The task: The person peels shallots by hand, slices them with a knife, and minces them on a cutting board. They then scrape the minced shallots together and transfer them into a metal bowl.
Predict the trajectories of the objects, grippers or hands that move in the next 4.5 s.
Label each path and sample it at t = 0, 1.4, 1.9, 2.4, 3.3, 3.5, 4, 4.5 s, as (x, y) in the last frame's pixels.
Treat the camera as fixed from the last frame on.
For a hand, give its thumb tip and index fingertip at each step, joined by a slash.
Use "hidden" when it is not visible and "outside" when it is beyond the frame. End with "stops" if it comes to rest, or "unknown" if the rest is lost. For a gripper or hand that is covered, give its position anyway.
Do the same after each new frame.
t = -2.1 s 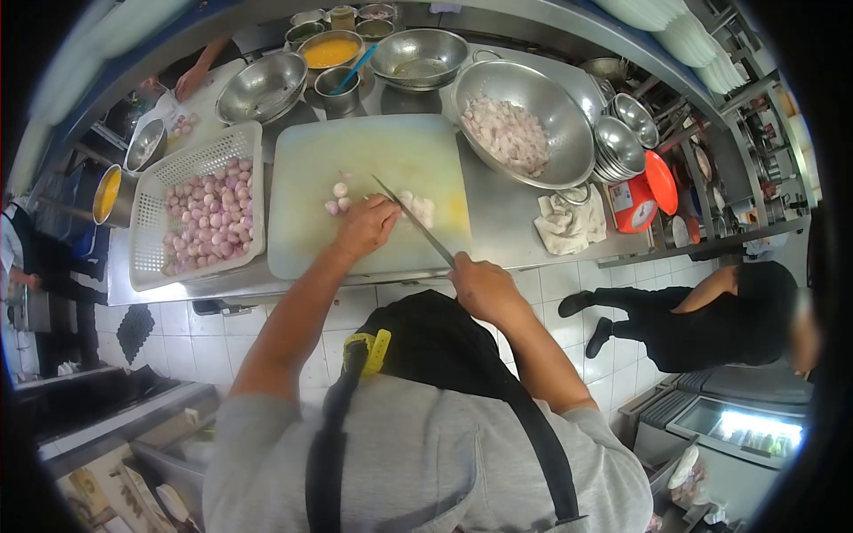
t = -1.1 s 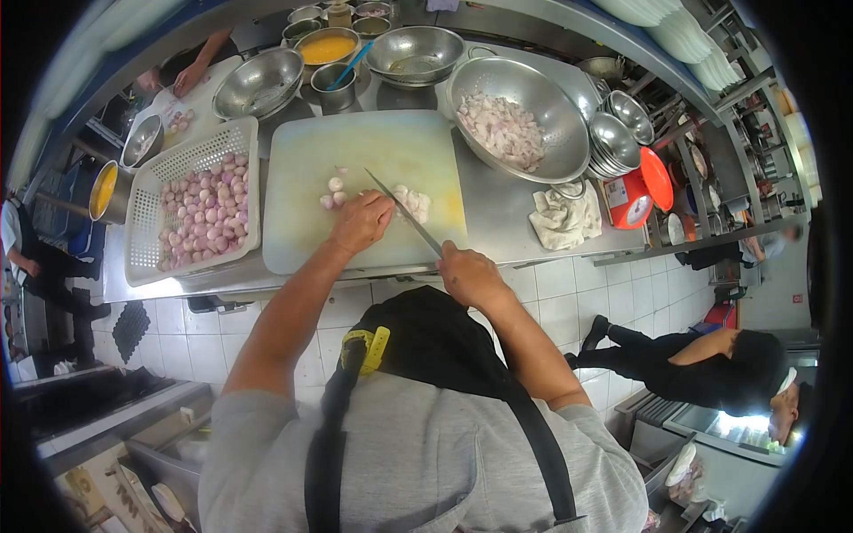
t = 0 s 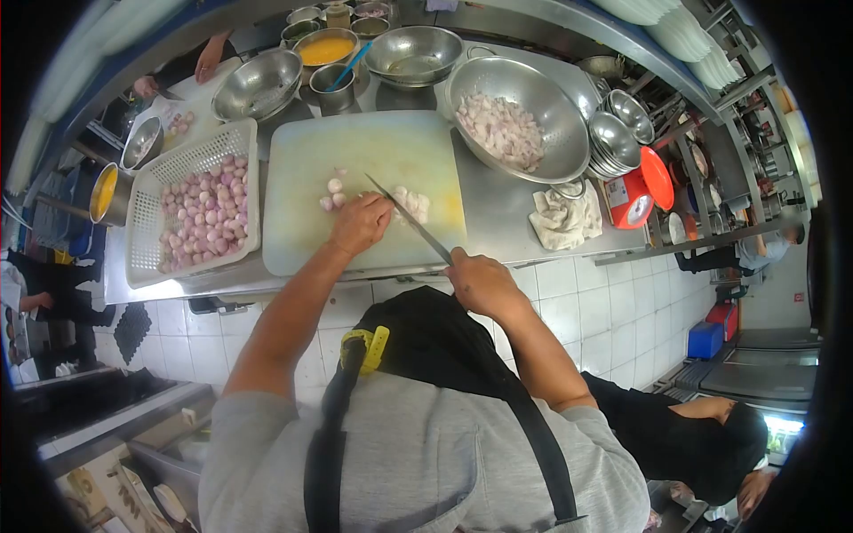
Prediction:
peeled shallot half: (339, 200) (367, 174) (383, 210) stops
left hand: (388, 211)/(389, 208) (372, 175)/(369, 170) (385, 219)/(383, 210) stops
right hand: (451, 273)/(461, 267) (435, 266)/(446, 263) (444, 262)/(455, 259) (443, 266)/(455, 261) (445, 272)/(457, 268) stops

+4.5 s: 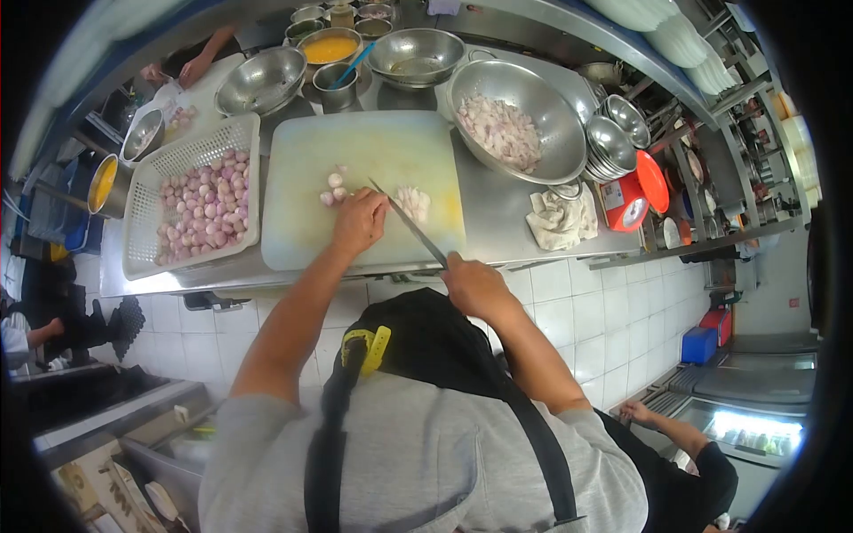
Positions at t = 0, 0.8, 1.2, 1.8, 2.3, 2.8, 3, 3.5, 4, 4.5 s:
peeled shallot: (327, 199) (327, 199) (327, 199) (327, 199) (333, 193) (339, 188) (341, 187) (373, 203) stops
left hand: (383, 210)/(385, 207) (382, 208)/(384, 205) (383, 208)/(385, 206) (381, 209)/(383, 207) (359, 200)/(363, 188) (341, 202)/(350, 186) (340, 201)/(351, 187) (379, 208)/(378, 197) (372, 203)/(371, 196) (372, 200)/(373, 194)

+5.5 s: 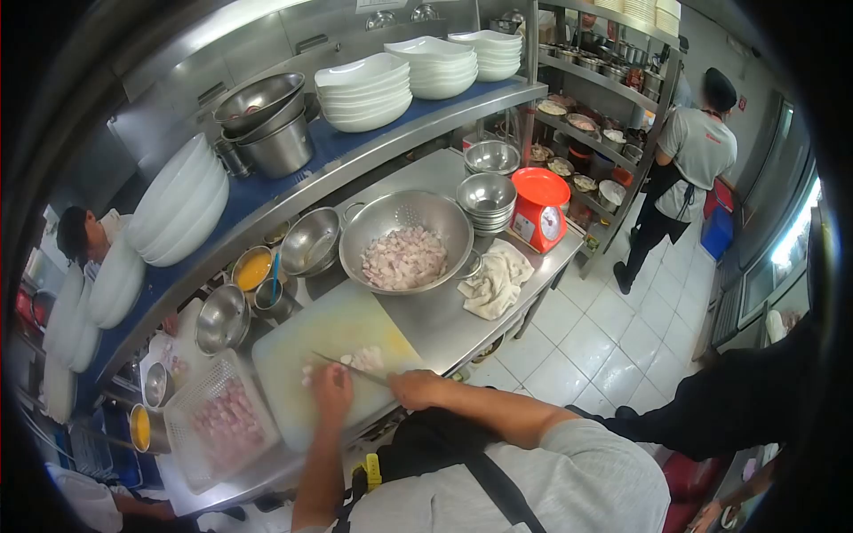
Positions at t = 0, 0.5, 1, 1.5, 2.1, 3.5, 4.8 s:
right hand: (395, 393)/(396, 385) (412, 391)/(408, 379) (411, 392)/(409, 383) (409, 393)/(407, 383) (410, 395)/(406, 385) (413, 401)/(401, 384) (412, 395)/(415, 388)

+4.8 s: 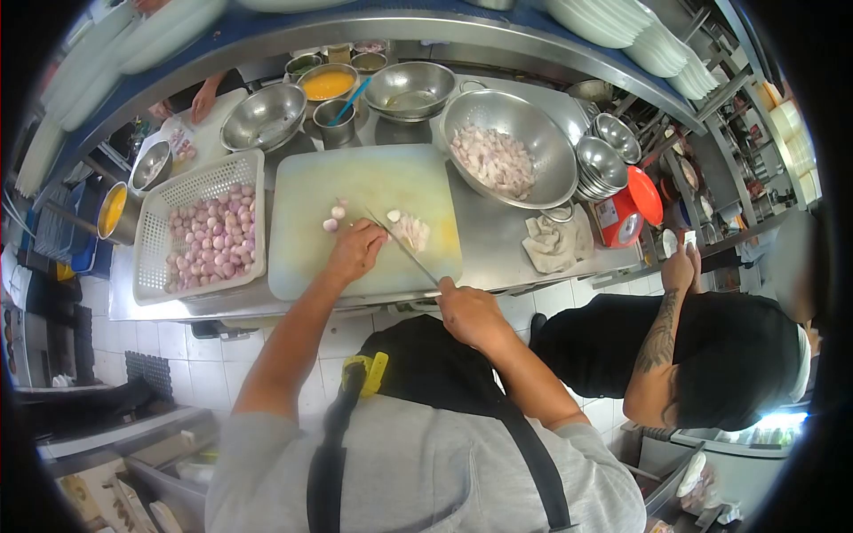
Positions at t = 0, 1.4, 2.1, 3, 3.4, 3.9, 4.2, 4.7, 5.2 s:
peeled shallot half: (393, 216) (393, 216) (393, 216) (393, 216) (393, 216) (393, 216) (391, 221) (388, 230) (384, 240)
left hand: (382, 240)/(384, 237) (380, 239)/(381, 238) (379, 240)/(380, 238) (378, 240)/(379, 237) (378, 240)/(379, 237) (385, 207)/(386, 203) (394, 210)/(395, 205) (361, 236)/(364, 229) (380, 239)/(382, 236)
right hand: (445, 300)/(451, 295) (431, 292)/(440, 287) (432, 297)/(442, 293) (438, 302)/(449, 296) (438, 300)/(448, 295) (425, 298)/(428, 289) (430, 297)/(430, 287) (434, 299)/(433, 287) (445, 297)/(449, 292)

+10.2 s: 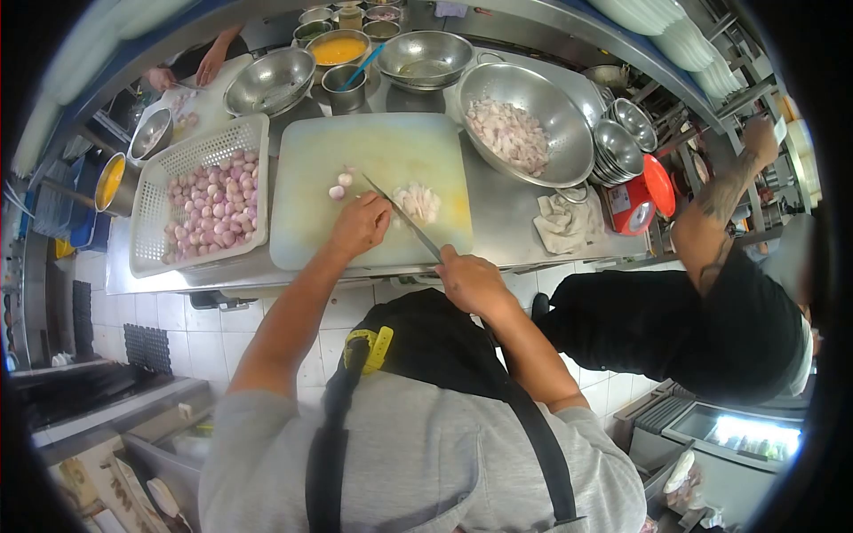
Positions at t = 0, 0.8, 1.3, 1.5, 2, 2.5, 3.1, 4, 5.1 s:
peeled purple shallot: (336, 192) (336, 192) (336, 192) (336, 192) (336, 192) (336, 192) (338, 194) (378, 212) (386, 205)
left hand: (386, 213)/(386, 212) (391, 209)/(395, 205) (391, 209)/(395, 206) (390, 209)/(395, 205) (389, 208)/(393, 204) (388, 207)/(393, 203) (344, 200)/(338, 188) (379, 220)/(381, 210) (388, 213)/(387, 210)

